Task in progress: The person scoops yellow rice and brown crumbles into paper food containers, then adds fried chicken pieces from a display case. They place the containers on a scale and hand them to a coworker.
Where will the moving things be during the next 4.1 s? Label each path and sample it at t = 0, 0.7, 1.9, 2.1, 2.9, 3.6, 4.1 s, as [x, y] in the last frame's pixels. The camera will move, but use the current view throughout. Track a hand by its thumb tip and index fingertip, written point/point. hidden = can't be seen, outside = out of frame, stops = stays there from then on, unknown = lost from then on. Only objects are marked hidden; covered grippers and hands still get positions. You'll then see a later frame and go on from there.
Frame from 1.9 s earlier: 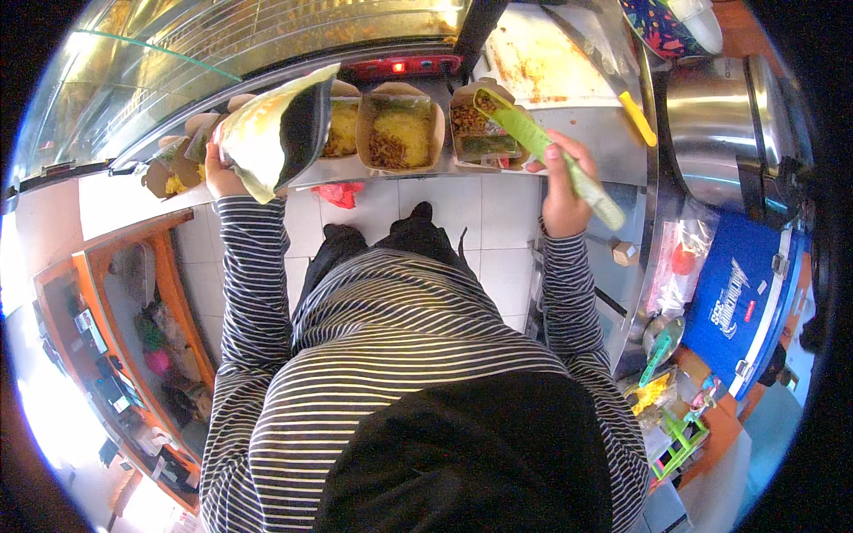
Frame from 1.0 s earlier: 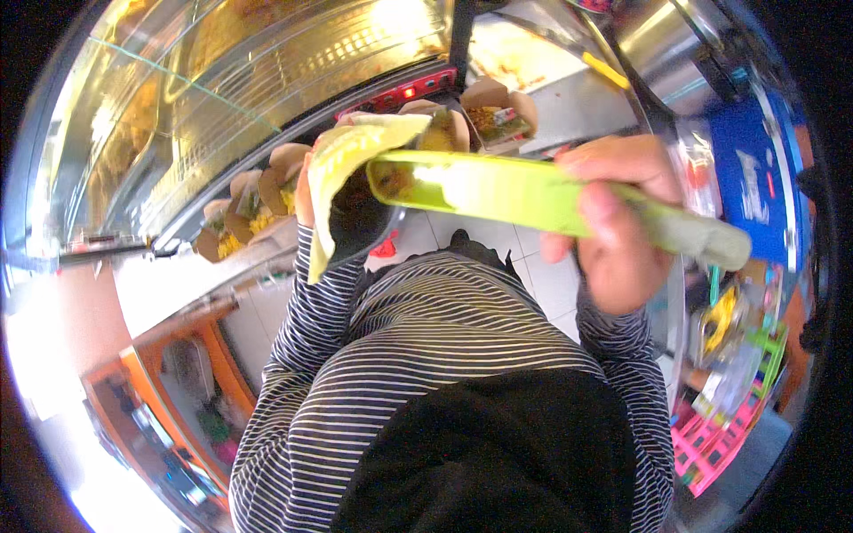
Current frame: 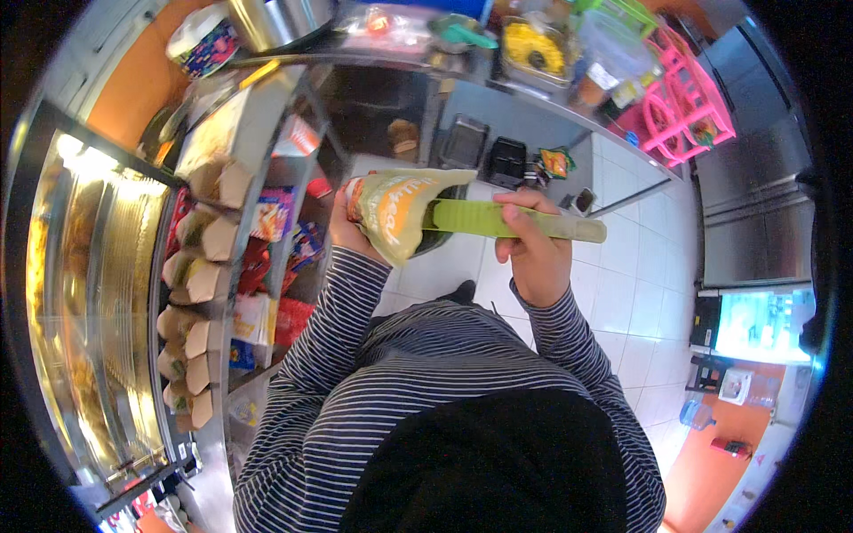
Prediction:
yellow-green tempe pouch: [397, 211] [525, 127] [499, 7] stops
green plastic tongs: [509, 221] [627, 132] [602, 12] [608, 21] [601, 26] [612, 36] [618, 44]
handful of brown crumbles: hidden [580, 107] [575, 3] [583, 11] [574, 14] [584, 20] [591, 27]
left hand: [338, 190]/[374, 175] [489, 111]/[509, 106] [482, 3]/[494, 5] [476, 6]/[486, 11] outside outside outside
right hand: [510, 207]/[497, 200] [635, 130]/[628, 125] [622, 13]/[615, 12] [629, 24]/[621, 21] [621, 30]/[613, 28] [630, 40]/[623, 37] [635, 49]/[629, 46]

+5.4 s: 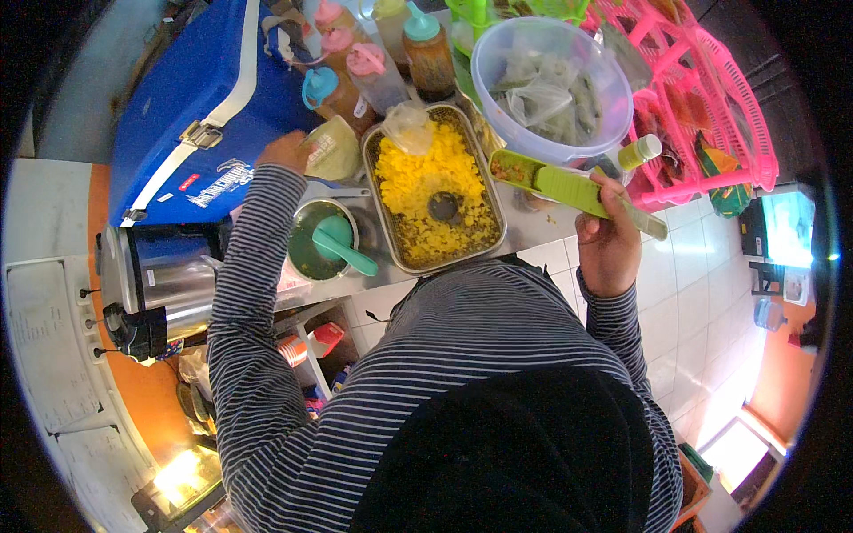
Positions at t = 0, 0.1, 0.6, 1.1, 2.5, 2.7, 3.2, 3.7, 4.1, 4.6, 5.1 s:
green plastic tongs: [573, 189] [584, 191] [580, 194] [491, 196] [552, 217] [541, 214] [535, 201] [509, 179] stops
handful of brown crumbles: [509, 169] [525, 168] [516, 167] [407, 178] [327, 253] [309, 272] [308, 292] [246, 347] hidden hidden hidden
left hand: [313, 141]/[306, 140] [308, 153]/[297, 155] [300, 160]/[286, 160] [335, 166]/[378, 134] [305, 223]/[329, 194] [288, 242]/[309, 216] [284, 266]/[301, 239] [204, 298]/[224, 261] unknown
right hand: [611, 192]/[595, 176] [621, 193]/[607, 176] [621, 196]/[606, 179] [537, 185]/[526, 164] [568, 204]/[570, 195] [554, 203]/[558, 193] [536, 189]/[541, 176] [527, 224]/[534, 205] [458, 224]/[461, 198] [477, 275]/[451, 295] [426, 421]/[400, 403]

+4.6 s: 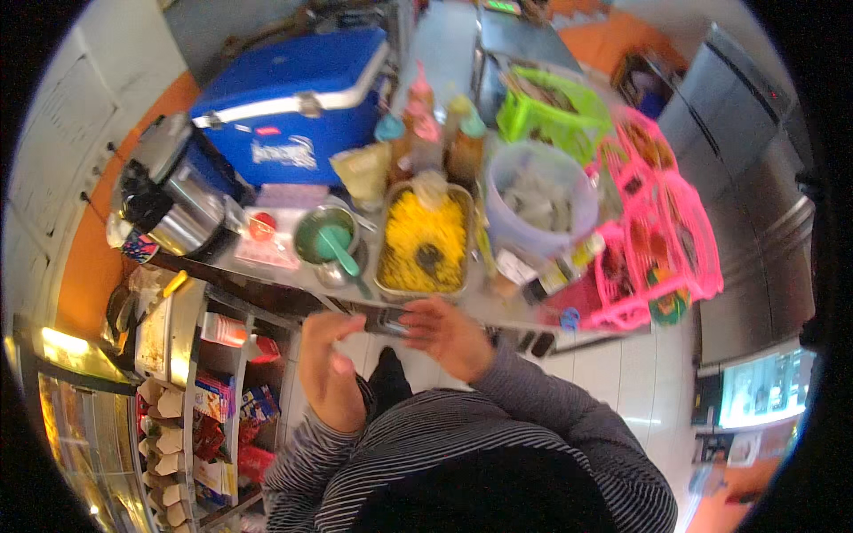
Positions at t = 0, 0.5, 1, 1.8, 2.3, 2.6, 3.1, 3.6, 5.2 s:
small metal scoop cup: [428, 256] [428, 256] [428, 256] [428, 256] [427, 261] [425, 257] [418, 237] [419, 259] [411, 283]
left hand: [335, 350]/[349, 317] [278, 407]/[280, 378] [280, 469]/[281, 465] [451, 436]/[439, 430] [415, 433]/[410, 429] [363, 374]/[363, 372] [415, 318]/[417, 312] [408, 308]/[419, 301] [386, 295]/[402, 294]
right hand: [436, 297]/[410, 307] [334, 420]/[318, 396] [453, 440]/[446, 437] [588, 366]/[582, 366] [438, 280]/[431, 275] [437, 266]/[433, 263] [429, 240]/[429, 234] [429, 272]/[434, 268] [415, 282]/[420, 283]

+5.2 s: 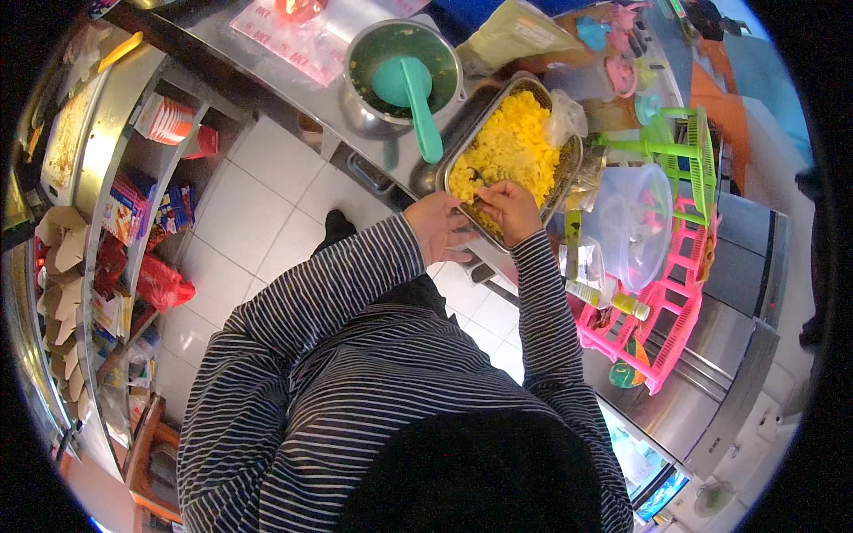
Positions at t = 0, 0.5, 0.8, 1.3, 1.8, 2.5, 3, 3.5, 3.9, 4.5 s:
small metal scoop cup: [478, 188] [483, 173] [483, 181] [530, 180] [64, 230] hidden hidden hidden [23, 236] [33, 248]
small sauce packets: hidden hidden hidden hidden [51, 250] [82, 225] [78, 233] [75, 242] [72, 250] [70, 257]
left hand: [458, 197]/[472, 203] [447, 195]/[445, 186] [442, 185]/[446, 192] [241, 240]/[251, 224] [57, 269]/[49, 260] [79, 230]/[76, 213] [87, 244]/[91, 229] [78, 245]/[82, 230] [71, 266]/[74, 255] [71, 269]/[72, 264]
right hand: [482, 189]/[484, 192] [476, 186]/[485, 188] [492, 181]/[493, 185] [541, 194]/[536, 186] [97, 199]/[92, 191] [32, 207]/[31, 212] [37, 196]/[38, 200] [40, 194]/[40, 200] [46, 210]/[49, 208] [61, 235]/[59, 233]

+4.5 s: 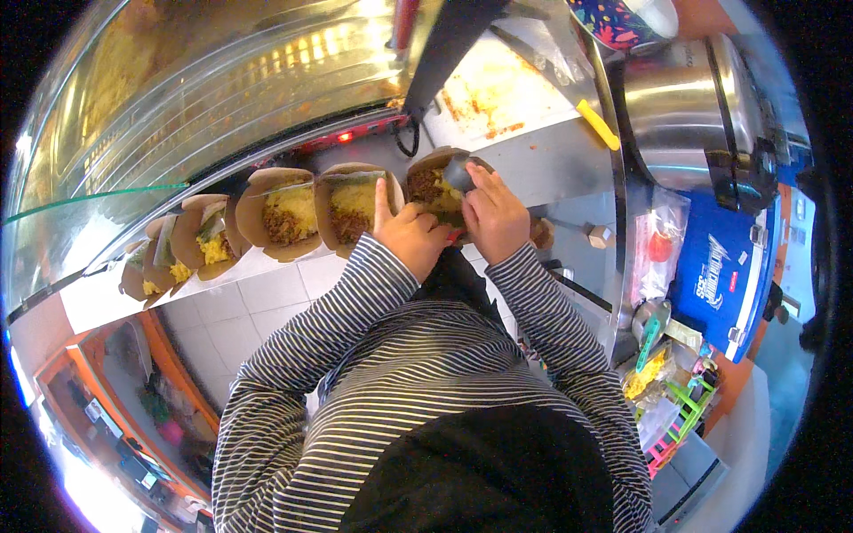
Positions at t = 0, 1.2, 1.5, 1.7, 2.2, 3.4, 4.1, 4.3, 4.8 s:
small metal scoop cup: [460, 173] [460, 173] [546, 193] [606, 283] [654, 367] [627, 370] [627, 379] [627, 367] [632, 366]
left hand: [440, 239]/[439, 232] [446, 241]/[446, 232] [466, 281]/[484, 259] [510, 328]/[519, 320] [610, 387]/[602, 377] [621, 380]/[617, 363] [626, 372]/[619, 361] stops
right hand: [469, 198]/[477, 200] [474, 198]/[481, 199] [561, 219]/[559, 219] [614, 310]/[608, 302] [644, 374]/[646, 375] [621, 378]/[620, 380] [619, 384]/[620, 387] [622, 372]/[622, 374] [630, 376]/[628, 377]

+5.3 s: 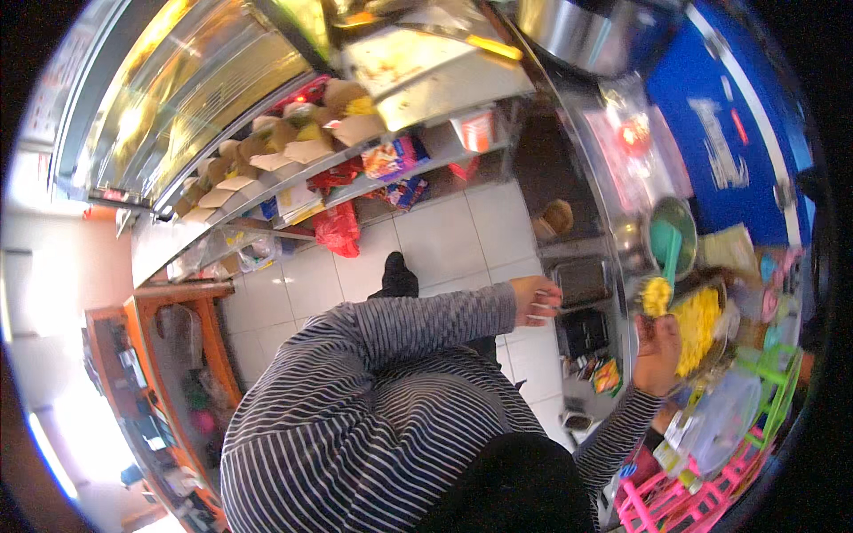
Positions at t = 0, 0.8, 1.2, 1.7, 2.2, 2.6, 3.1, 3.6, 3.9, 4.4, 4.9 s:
small metal scoop cup: [654, 296] [304, 124] [310, 128] [295, 122] [303, 127] [406, 156] [705, 310] [689, 297] [681, 326] [659, 324] [667, 316]
left hand: [550, 283]/[557, 292] [247, 165]/[253, 163] [257, 173]/[264, 174] [270, 175]/[277, 179] [286, 184]/[294, 189] [341, 208]/[345, 214] [621, 332]/[618, 326] [646, 332]/[634, 311] [650, 329]/[638, 307] [645, 334]/[639, 307] [644, 335]/[640, 308]
right hand: [659, 322]/[658, 321] [309, 130]/[312, 130] [314, 138]/[314, 138] [300, 134]/[302, 132] [309, 136]/[311, 134] [426, 182]/[426, 179] [692, 321]/[697, 320] [680, 319]/[685, 310] [667, 342]/[671, 345] [652, 337]/[655, 338] [659, 333]/[664, 337]

